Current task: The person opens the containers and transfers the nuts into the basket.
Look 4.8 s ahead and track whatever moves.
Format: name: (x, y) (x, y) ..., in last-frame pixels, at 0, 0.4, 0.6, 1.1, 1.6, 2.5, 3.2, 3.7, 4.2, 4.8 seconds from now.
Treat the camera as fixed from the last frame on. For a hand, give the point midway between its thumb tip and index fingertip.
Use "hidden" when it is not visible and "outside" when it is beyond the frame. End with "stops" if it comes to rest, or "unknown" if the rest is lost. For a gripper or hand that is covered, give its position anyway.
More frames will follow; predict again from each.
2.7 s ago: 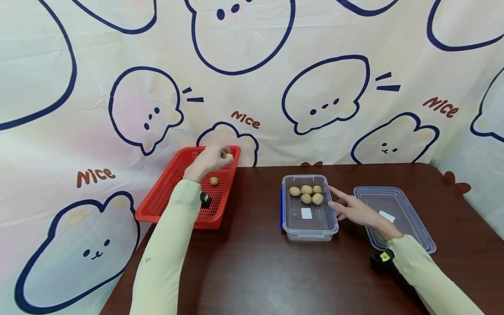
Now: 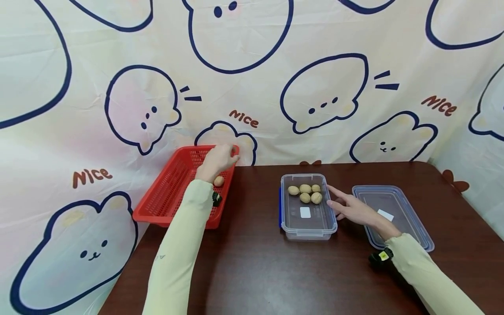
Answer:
walnut: (294, 190) (294, 190) (294, 190) (294, 190) (294, 190) (298, 191) (288, 169) (259, 156) (235, 157) (218, 172)
left hand: (233, 156) (255, 161) (265, 165) (284, 180) (291, 185) (291, 192) (284, 174) (259, 163) (230, 161) (215, 174)

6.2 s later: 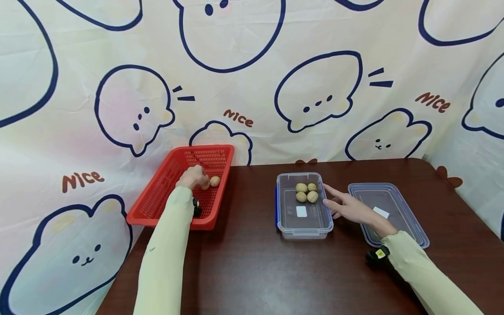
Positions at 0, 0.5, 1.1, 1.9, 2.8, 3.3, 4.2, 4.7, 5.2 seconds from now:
walnut: (301, 197) (301, 197) (301, 197) (301, 197) (302, 198) (302, 199) (292, 180) (267, 163) (238, 151)
left hand: (198, 183) (215, 161) (247, 163) (288, 186) (299, 199) (298, 201) (288, 181) (264, 164) (234, 153)

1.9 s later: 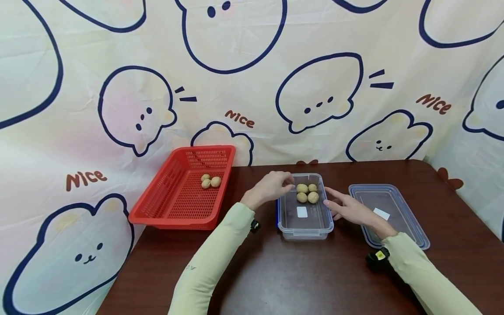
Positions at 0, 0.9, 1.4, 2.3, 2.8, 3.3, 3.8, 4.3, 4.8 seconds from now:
walnut: (302, 198) (303, 198) (303, 199) (293, 180) (268, 163) (240, 151) (219, 163) (210, 183) (192, 198)
left hand: (289, 186) (299, 200) (299, 201) (289, 181) (265, 165) (236, 153) (214, 164) (212, 184) (210, 186)

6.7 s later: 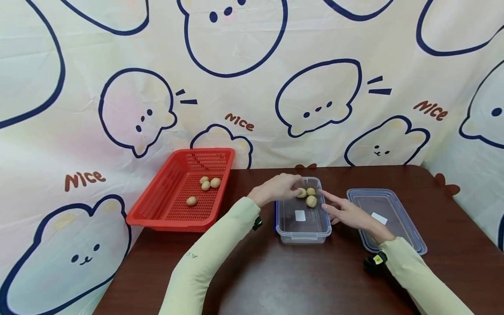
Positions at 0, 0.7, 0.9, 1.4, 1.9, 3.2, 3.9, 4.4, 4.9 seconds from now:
walnut: (311, 201) (311, 201) (311, 201) (311, 205) (310, 205) (292, 177) (250, 154) (225, 156) (212, 173)
left hand: (298, 188) (305, 199) (306, 199) (307, 204) (308, 205) (290, 178) (247, 155) (222, 157) (209, 175)

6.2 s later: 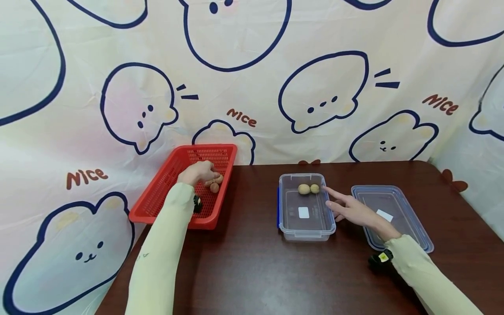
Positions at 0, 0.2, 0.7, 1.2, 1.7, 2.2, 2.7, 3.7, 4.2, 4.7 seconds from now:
walnut: (304, 189) (304, 189) (304, 189) (304, 189) (304, 189) (304, 189) (307, 192) (308, 197) (306, 187) (299, 176)
left hand: (213, 178) (219, 169) (240, 161) (269, 165) (293, 180) (302, 185) (303, 193) (302, 198) (302, 190) (294, 179)

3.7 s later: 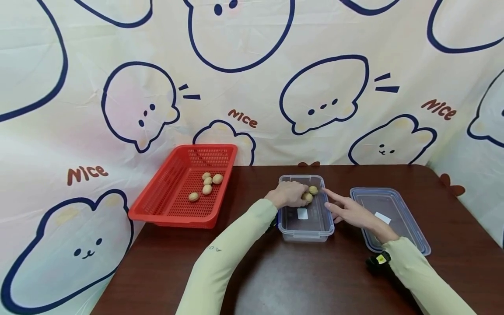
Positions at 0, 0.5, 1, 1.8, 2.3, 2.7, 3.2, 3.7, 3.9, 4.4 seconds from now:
walnut: (307, 198) (306, 188) (299, 176) (249, 149) (218, 150) (215, 171) (214, 182) (217, 188) stops
left hand: (301, 199) (301, 191) (294, 180) (247, 154) (214, 154) (211, 176) (211, 184) (209, 183) (209, 179) (224, 160)

